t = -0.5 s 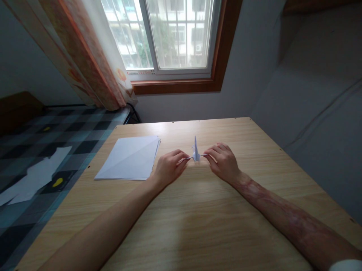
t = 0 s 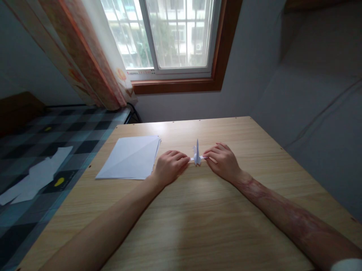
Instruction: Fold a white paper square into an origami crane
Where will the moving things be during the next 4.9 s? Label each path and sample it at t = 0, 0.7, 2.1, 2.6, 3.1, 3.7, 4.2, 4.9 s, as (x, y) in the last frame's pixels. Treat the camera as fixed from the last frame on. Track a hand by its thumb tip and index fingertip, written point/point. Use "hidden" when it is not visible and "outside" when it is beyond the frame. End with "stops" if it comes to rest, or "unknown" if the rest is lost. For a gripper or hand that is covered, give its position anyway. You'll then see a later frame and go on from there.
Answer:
white origami crane: (197, 157) (197, 156) (196, 156) (200, 154) (231, 136) stops
left hand: (189, 163)/(190, 162) (187, 162)/(189, 159) (194, 165)/(193, 157) (195, 167)/(193, 159) (193, 164)/(193, 159) (192, 164)/(193, 159) (192, 165)/(193, 163) (177, 157)/(177, 150)
right hand: (205, 157)/(204, 160) (207, 155)/(205, 158) (201, 159)/(201, 157) (206, 152)/(207, 155) (237, 133)/(236, 135) (233, 136)/(237, 139) (232, 141)/(234, 145) (211, 162)/(203, 153)

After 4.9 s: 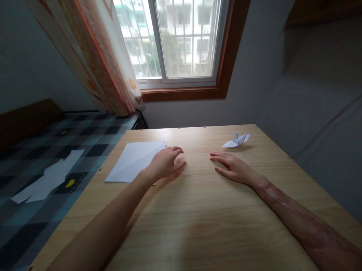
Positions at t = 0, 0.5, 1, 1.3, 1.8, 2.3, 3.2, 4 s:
white square paper sheet: (136, 160) (135, 161) (137, 158) (138, 155) (139, 154) (138, 154) (177, 151) (203, 145)
left hand: (183, 163)/(183, 156) (164, 160)/(152, 153) (161, 162)/(155, 154) (155, 160)/(155, 152) (159, 159)/(155, 157) (159, 158)/(155, 158) (183, 159)/(185, 160) (184, 146)/(182, 150)
right hand: (217, 169)/(209, 160) (217, 169)/(209, 159) (217, 169)/(209, 159) (217, 168)/(209, 159) (217, 168)/(210, 160) (217, 168)/(209, 159) (219, 166)/(214, 152) (227, 147)/(228, 148)

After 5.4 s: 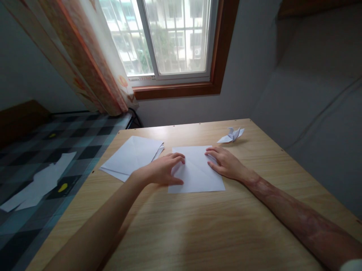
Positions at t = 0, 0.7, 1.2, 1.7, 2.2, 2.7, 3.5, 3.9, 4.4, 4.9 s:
white square paper sheet: (195, 168) (195, 168) (196, 166) (193, 164) (193, 162) (193, 159) (199, 159) (198, 160) (199, 162) (197, 163)
left hand: (181, 182)/(184, 166) (177, 189)/(185, 168) (183, 176)/(187, 171) (192, 194)/(194, 180) (186, 181)/(191, 177) (184, 169)/(180, 174) (183, 160)/(179, 163) (181, 160)/(181, 164) (182, 162)/(180, 156) (194, 176)/(200, 171)
right hand: (210, 162)/(205, 156) (209, 162)/(207, 157) (210, 162)/(212, 162) (209, 162)/(213, 165) (208, 166)/(211, 165) (213, 168)/(214, 171) (211, 158)/(214, 162) (211, 158)/(215, 162) (212, 162)/(210, 150) (212, 166)/(209, 155)

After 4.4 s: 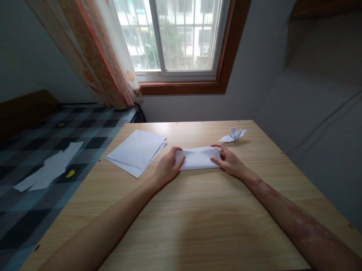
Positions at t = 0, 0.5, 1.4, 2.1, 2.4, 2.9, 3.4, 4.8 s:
white square paper sheet: (199, 159) (197, 159) (199, 158) (199, 166) (200, 166) (199, 165) (199, 167) (193, 178)
left hand: (182, 157)/(181, 152) (193, 171)/(199, 167) (192, 167)/(189, 154) (197, 177)/(190, 154) (197, 174)/(189, 155) (196, 171)/(186, 158) (196, 173)/(186, 158) (197, 155)/(196, 159)
right hand: (211, 159)/(210, 148) (210, 163)/(209, 153) (208, 162)/(209, 150) (207, 166)/(207, 155) (208, 166)/(207, 155) (206, 168)/(207, 152) (207, 173)/(206, 154) (206, 154)/(207, 153)

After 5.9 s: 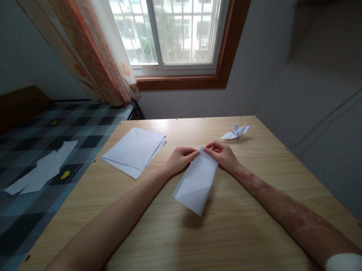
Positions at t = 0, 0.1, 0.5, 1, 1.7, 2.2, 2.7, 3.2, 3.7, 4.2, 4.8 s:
white square paper sheet: (197, 181) (198, 181) (197, 182) (196, 182) (196, 182) (196, 175) (196, 171) (199, 157) (200, 154) (199, 153) (201, 156)
left hand: (202, 153)/(201, 158) (202, 153)/(201, 158) (203, 154)/(201, 159) (203, 154)/(201, 160) (203, 155)/(201, 159) (204, 158)/(199, 165) (203, 159)/(190, 164) (189, 156)/(186, 155) (181, 155)/(179, 155) (179, 152)/(176, 153) (197, 159)/(196, 152)
right hand: (203, 149)/(206, 150) (203, 149)/(206, 150) (203, 151)/(204, 152) (203, 151)/(203, 151) (203, 151)/(203, 151) (206, 147)/(207, 148) (208, 144)/(209, 146) (217, 137)/(217, 139) (220, 136)/(220, 137) (216, 139)/(216, 140) (214, 144)/(214, 146)

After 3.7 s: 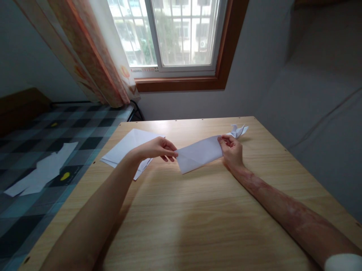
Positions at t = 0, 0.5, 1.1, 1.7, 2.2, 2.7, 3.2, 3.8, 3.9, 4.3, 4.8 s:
white square paper sheet: (199, 154) (198, 154) (200, 157) (196, 158) (195, 158) (195, 154) (195, 154) (195, 153) (196, 154) (195, 155) (192, 157)
left hand: (180, 156)/(178, 156) (178, 153)/(175, 154) (196, 159)/(196, 153) (219, 191)/(217, 164) (219, 193)/(217, 164) (213, 187)/(211, 169) (216, 194)/(217, 166) (211, 185)/(207, 160) (206, 186)/(202, 160) (187, 182)/(181, 158) (177, 147)/(175, 146)
right hand: (219, 137)/(219, 138) (215, 139)/(215, 141) (213, 145)/(213, 147) (214, 146)/(214, 147) (214, 147)/(214, 148) (216, 149)/(216, 151) (216, 148)/(217, 150) (216, 149)/(217, 151) (216, 148)/(217, 150) (216, 148)/(216, 150) (214, 144)/(214, 145)

